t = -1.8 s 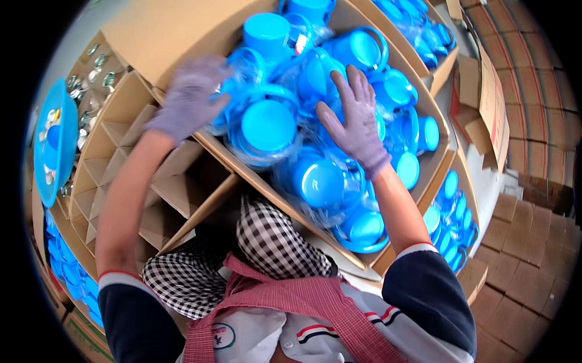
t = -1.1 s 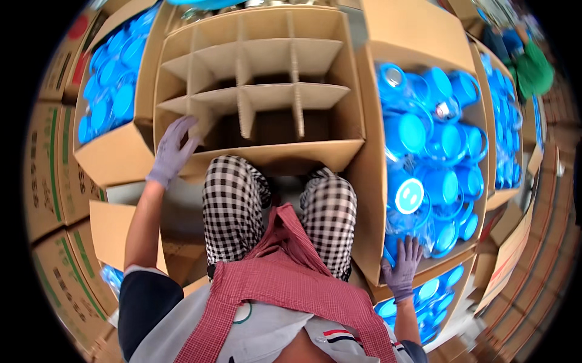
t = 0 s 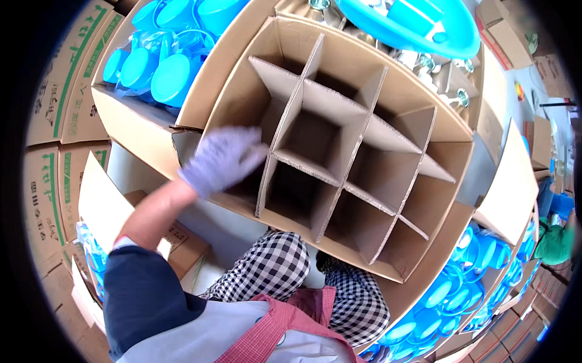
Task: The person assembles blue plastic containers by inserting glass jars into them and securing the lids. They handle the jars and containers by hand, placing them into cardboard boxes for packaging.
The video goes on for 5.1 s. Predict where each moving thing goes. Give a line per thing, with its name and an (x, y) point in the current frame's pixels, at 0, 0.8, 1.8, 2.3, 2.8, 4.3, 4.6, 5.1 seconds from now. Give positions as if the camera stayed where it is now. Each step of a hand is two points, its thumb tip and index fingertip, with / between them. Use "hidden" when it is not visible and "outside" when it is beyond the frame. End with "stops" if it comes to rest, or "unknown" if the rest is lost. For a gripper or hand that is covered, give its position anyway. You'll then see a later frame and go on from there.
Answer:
cardboard box with empty divider grid: (336, 150) (336, 150) (336, 150) (336, 150) (336, 150) (336, 150) (355, 140) (347, 129)
blue plastic cup lid: (485, 251) (485, 251) (485, 251) (485, 251) (485, 251) (488, 221) (461, 224) (465, 230)
left hand: (263, 152)/(256, 134) (374, 189)/(376, 164) (298, 107)/(289, 77) (287, 169)/(295, 144) (208, 201)/(202, 176) (474, 236)/(498, 244) (436, 256)/(452, 246) (241, 189)/(247, 149)
right hand: (379, 344)/(390, 338) (376, 350)/(384, 344) (365, 344)/(377, 343) outside (373, 338)/(387, 337) (300, 268)/(317, 242) (309, 260)/(330, 233) (342, 234)/(353, 227)

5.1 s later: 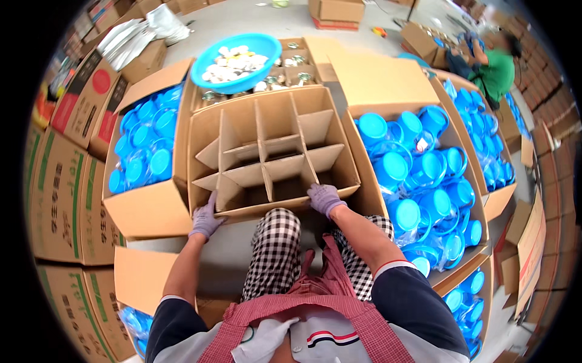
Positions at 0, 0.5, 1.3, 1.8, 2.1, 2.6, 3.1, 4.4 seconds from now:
cardboard box with empty divider grid: (268, 154) (258, 125) (422, 221) (478, 226) (482, 238) (470, 287) (380, 169) (369, 183)
flat cardboard sheet: hidden hidden hidden outside outside hidden (173, 141) hidden
left hand: (226, 219)/(214, 191) (140, 228)/(125, 218) (301, 283)/(341, 226) outside (313, 188)/(322, 158) (460, 253)/(492, 132) (93, 202)/(103, 187) (270, 174)/(258, 162)
right hand: (305, 203)/(310, 195) (335, 224)/(367, 206) outside unknown

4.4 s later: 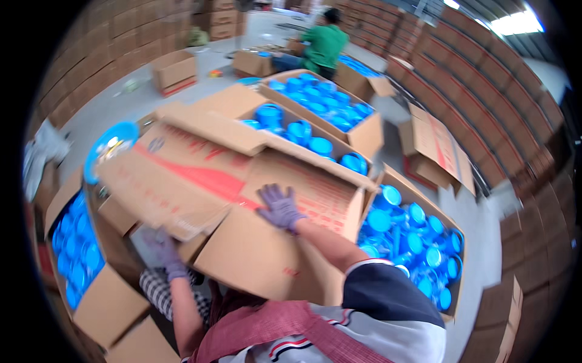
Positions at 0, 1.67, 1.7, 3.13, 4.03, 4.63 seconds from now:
blue basin of cork stoppers: (109, 150) hidden hidden (97, 162) (179, 100) (177, 114)

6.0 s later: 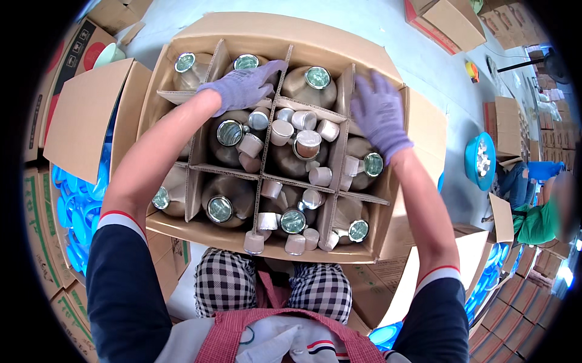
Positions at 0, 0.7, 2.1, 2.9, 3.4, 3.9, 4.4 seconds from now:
foil-topped cork stopper: (259, 119) (259, 119) (260, 117) (254, 107) (231, 136) stops
foil-topped cork stopper: (251, 145) (251, 145) (251, 139) (197, 130) (170, 127) stops
foil-topped cork stopper: (281, 132) (281, 132) (319, 65) (322, 81) stops
foil-topped cork stopper: (304, 120) (304, 120) (304, 120) (382, 168) (369, 168) (377, 171) (377, 171)
foil-topped cork stopper: (286, 116) (286, 116) (286, 116) (286, 116) (286, 116) (296, 112) (263, 131)
foil-topped cork stopper: (350, 166) (350, 166) (350, 166) (350, 166) (350, 166) (367, 227) (359, 225)
left hand: (271, 89)/(284, 65) (275, 63)/(269, 53) (247, 152)/(258, 119) (245, 113)/(244, 94) (173, 126)/(171, 98) (288, 118)/(291, 112) (259, 138)/(261, 120)
right hand: (353, 98)/(361, 82) (312, 156)/(316, 128) (319, 64)/(324, 59) (387, 170)/(388, 150) (358, 178)/(364, 143) (366, 230)/(372, 202) (346, 223)/(364, 203)

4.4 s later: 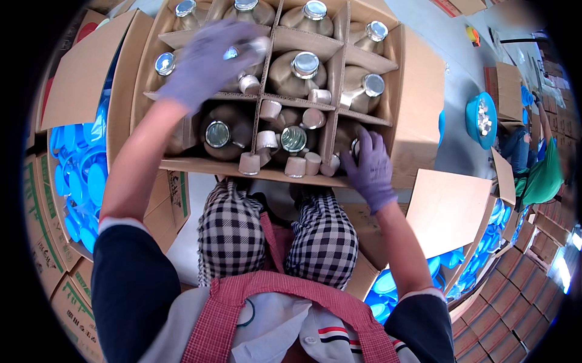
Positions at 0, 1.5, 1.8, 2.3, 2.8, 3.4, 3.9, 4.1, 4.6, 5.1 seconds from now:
foil-topped cork stopper: (257, 47) (213, 132) stops
foil-topped cork stopper: (319, 96) (319, 96) (320, 92) (422, 109) hidden hidden hidden hidden hidden hidden
foil-topped cork stopper: (313, 118) (286, 133) stops
foil-topped cork stopper: (266, 141) (266, 141) (273, 147) (410, 133) hidden hidden hidden hidden hidden hidden
foil-topped cork stopper: (346, 98) (346, 98) (346, 98) (346, 98) (346, 98) (362, 93) (446, 128) hidden hidden hidden
foil-topped cork stopper: (295, 167) (295, 167) (295, 167) (295, 167) (295, 167) (295, 167) (295, 167) (295, 167) (291, 172) (430, 166)
foil-topped cork stopper: (331, 165) (331, 165) (331, 165) (331, 165) (331, 165) (331, 165) (331, 165) (331, 165) (324, 166) (431, 140)
left hand: (253, 58)/(255, 42) (174, 135)/(162, 107) (268, 158)/(271, 132) (387, 155)/(407, 109) (259, 88)/(256, 80) (250, 117)/(260, 104) (368, 152)/(405, 122) (245, 133)/(262, 116) (287, 182)/(305, 165) (406, 235)/(439, 184)
right hand: (346, 151)/(362, 130) (278, 142)/(277, 111) (309, 94)/(325, 76) (430, 115)/(417, 104) (427, 98)/(436, 94) (344, 98)/(354, 85) (459, 121)/(449, 112) (441, 127)/(455, 123) (316, 166)/(321, 150) (435, 149)/(421, 134)

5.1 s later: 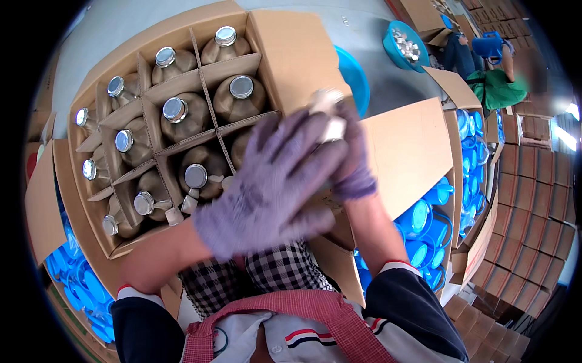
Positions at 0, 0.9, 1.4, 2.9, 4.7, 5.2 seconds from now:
left hand: (326, 219)/(334, 146) (201, 203)/(191, 187) (189, 218)/(183, 203) (296, 84)/(301, 77) (92, 300)/(83, 294) (125, 280)/(119, 271)
right hand: (342, 107)/(323, 100) (227, 185)/(231, 160) (229, 193)/(228, 172) (377, 121)/(344, 114) (306, 243)/(307, 223) (304, 244)/(301, 227)

